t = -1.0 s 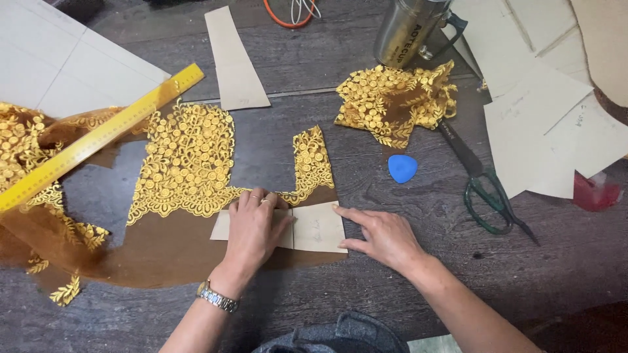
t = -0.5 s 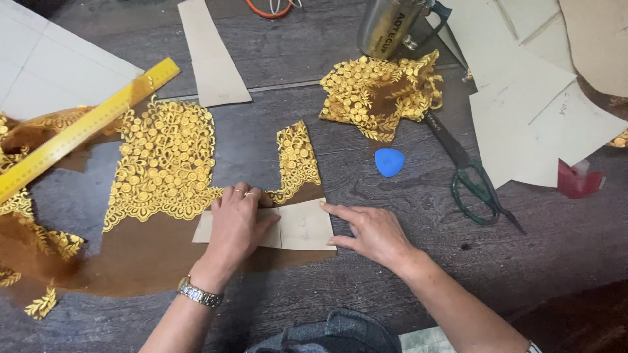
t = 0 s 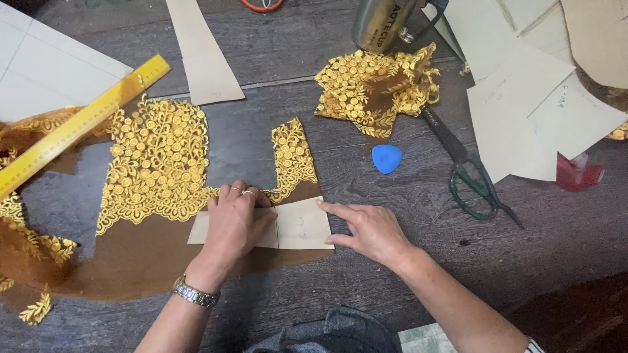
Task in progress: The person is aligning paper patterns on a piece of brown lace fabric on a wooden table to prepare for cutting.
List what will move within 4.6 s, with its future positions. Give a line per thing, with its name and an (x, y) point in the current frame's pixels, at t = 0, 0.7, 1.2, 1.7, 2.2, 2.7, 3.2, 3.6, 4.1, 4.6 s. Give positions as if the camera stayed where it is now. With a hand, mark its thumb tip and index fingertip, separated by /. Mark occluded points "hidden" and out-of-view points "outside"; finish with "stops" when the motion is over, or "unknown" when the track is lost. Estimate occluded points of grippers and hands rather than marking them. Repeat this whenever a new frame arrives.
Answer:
left hand: (270, 223)/(264, 211) (274, 216)/(269, 210) (275, 217)/(271, 209) (271, 212)/(271, 209) stops
right hand: (330, 240)/(322, 207) (330, 241)/(322, 206) (330, 240)/(321, 206) (330, 240)/(323, 205) (329, 241)/(322, 204) (329, 241)/(322, 202) (329, 240)/(323, 201) (330, 239)/(323, 201) (329, 239)/(323, 204) (329, 238)/(329, 189)

